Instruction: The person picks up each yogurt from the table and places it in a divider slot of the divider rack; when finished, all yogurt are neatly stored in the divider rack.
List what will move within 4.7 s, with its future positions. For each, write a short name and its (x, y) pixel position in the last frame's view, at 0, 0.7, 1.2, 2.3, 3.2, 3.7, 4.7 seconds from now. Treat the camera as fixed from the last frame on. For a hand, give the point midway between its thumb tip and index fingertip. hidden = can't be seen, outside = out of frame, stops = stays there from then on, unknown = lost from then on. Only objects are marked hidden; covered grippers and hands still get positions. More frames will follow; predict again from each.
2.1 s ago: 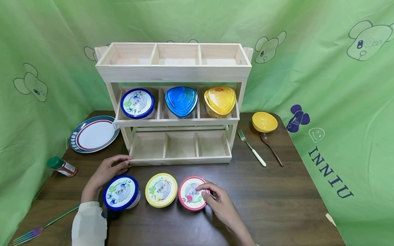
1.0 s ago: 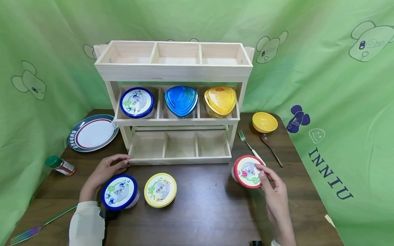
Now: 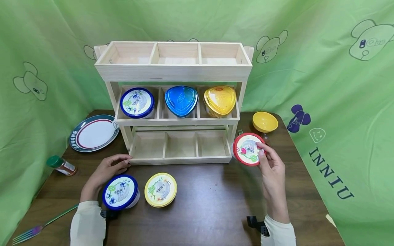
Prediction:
yogurt cup with red-rimmed lid: (249, 150) (228, 144) (218, 141) (212, 143) stops
right hand: (262, 148) (240, 142) (229, 140) (226, 144) (211, 157) (182, 175) (170, 189)

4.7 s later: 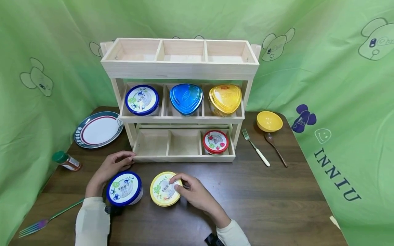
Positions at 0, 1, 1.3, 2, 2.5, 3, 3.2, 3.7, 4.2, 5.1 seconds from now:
yogurt cup with yellow-rimmed lid: (166, 189) (210, 174) (217, 163) (210, 148) (201, 143) (190, 140) (187, 139) (184, 140) stops
right hand: (174, 187) (220, 173) (228, 163) (220, 148) (212, 145) (199, 141) (196, 140) (193, 141) (191, 142) (190, 146)

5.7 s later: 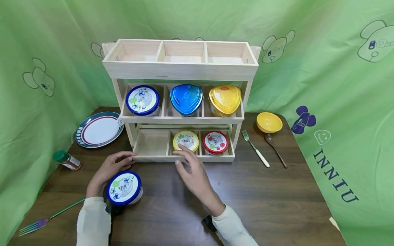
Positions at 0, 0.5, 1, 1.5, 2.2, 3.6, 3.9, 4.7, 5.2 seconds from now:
yogurt cup with blue-rimmed lid: (124, 189) (124, 189) (124, 189) (124, 188) (140, 197) (193, 156) (189, 150) (167, 143) (155, 142)
right hand: (176, 158) (156, 172) (136, 186) (130, 190) (148, 192) (204, 159) (200, 154) (176, 146) (164, 144)

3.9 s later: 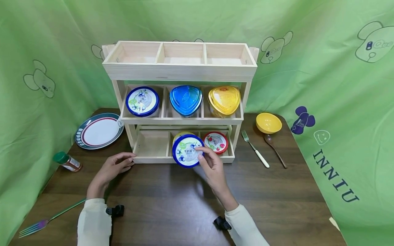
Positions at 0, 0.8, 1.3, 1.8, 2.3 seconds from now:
yogurt cup with blue-rimmed lid: (188, 151) (167, 144) (154, 143) stops
right hand: (199, 154) (176, 147) (164, 144) (159, 144) (158, 146)

